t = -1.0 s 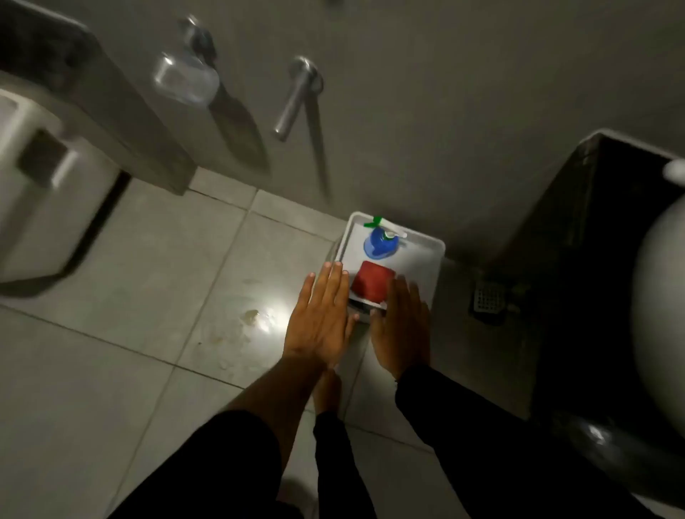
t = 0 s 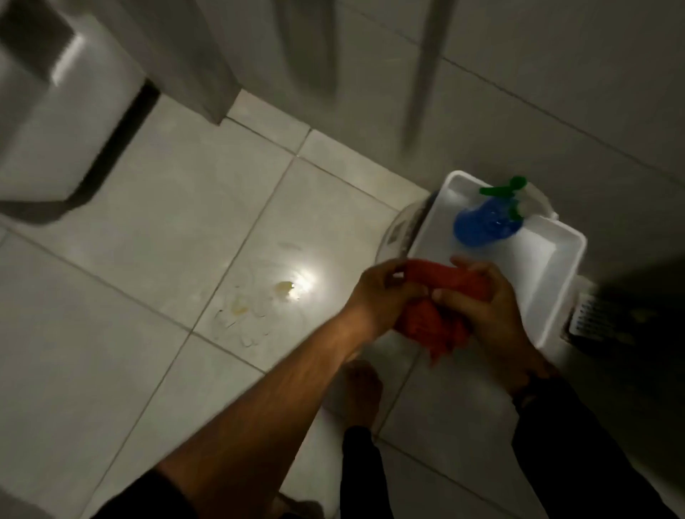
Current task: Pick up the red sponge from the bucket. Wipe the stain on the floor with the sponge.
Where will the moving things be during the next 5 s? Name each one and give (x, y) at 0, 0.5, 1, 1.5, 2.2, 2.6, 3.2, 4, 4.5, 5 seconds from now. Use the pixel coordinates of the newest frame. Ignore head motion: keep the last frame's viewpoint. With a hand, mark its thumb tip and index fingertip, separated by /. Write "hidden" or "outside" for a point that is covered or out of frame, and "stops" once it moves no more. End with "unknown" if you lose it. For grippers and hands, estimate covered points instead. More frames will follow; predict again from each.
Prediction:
red sponge: (439, 303) (260, 345) (211, 293) (226, 326) (282, 285) (257, 255) (251, 303) (317, 357) (208, 291) (239, 334)
left hand: (419, 292)/(419, 268) (214, 360)/(201, 354) (200, 376)/(174, 368) stops
right hand: (437, 297)/(454, 267) (238, 335)/(237, 334) (202, 316)/(192, 291) (220, 353)/(207, 327) (266, 301)/(273, 276) (240, 273)/(246, 247) (240, 321)/(231, 298) (305, 374)/(303, 349) (205, 304)/(197, 281) (232, 351)/(216, 335)

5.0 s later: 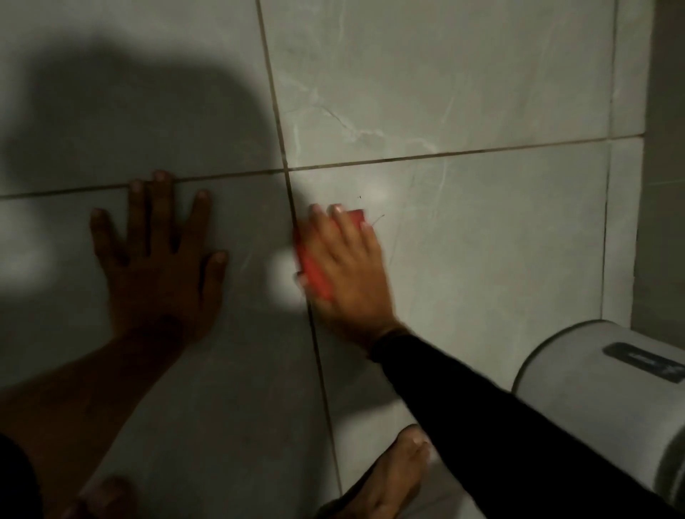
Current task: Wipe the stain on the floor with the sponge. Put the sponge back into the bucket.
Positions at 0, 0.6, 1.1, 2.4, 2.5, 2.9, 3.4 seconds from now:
red sponge: (335, 253) (335, 250) (372, 283) outside outside outside outside
left hand: (214, 252)/(192, 191) (214, 251)/(191, 188) (212, 251)/(188, 189) outside outside outside outside
right hand: (307, 268)/(310, 219) (307, 260)/(327, 216) (347, 270)/(369, 227) outside outside outside outside

